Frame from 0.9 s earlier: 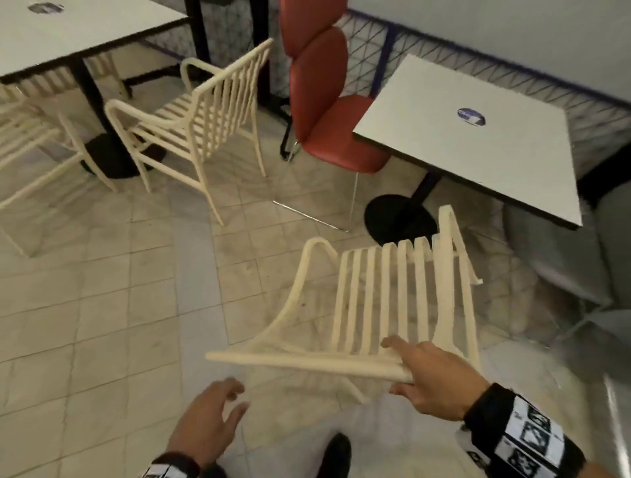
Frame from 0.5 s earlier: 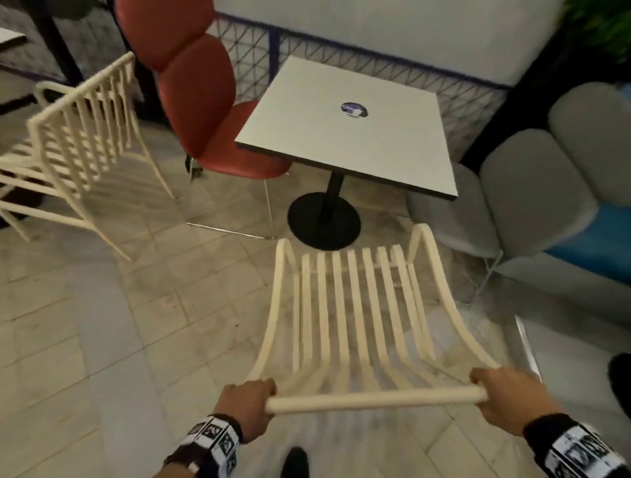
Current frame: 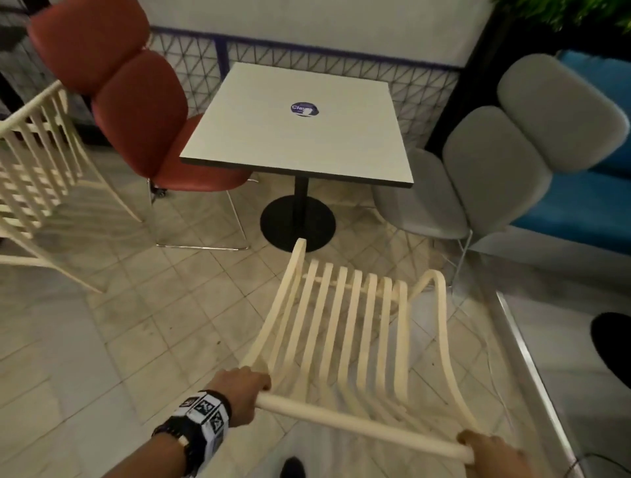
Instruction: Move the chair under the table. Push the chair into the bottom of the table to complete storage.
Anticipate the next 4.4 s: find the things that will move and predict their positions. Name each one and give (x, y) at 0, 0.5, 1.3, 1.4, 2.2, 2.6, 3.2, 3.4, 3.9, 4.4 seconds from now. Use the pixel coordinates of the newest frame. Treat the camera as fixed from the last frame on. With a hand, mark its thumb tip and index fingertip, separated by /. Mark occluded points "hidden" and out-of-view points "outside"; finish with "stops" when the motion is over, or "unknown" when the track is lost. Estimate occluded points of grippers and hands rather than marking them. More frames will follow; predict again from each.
cream slatted armchair: (347, 350) (355, 357) (279, 298) (278, 294) (250, 270) (255, 243) (280, 204) (284, 211) (288, 203) (288, 201)
left hand: (257, 405)/(272, 386) (244, 385)/(239, 367) (164, 318)/(161, 323) (164, 318)/(162, 323) (200, 330)/(210, 316) (206, 276)/(219, 272) (245, 228)/(251, 230) (237, 242)/(250, 239) (233, 226)/(233, 223) (243, 224)/(228, 219)
right hand: (456, 457)/(450, 443) (491, 475)/outside (387, 369)/(388, 379) (383, 364)/(385, 373) (310, 343)/(319, 325) (337, 298)/(326, 293) (355, 236)/(348, 235) (351, 250)/(344, 246) (346, 234)/(341, 231) (342, 233)/(343, 233)

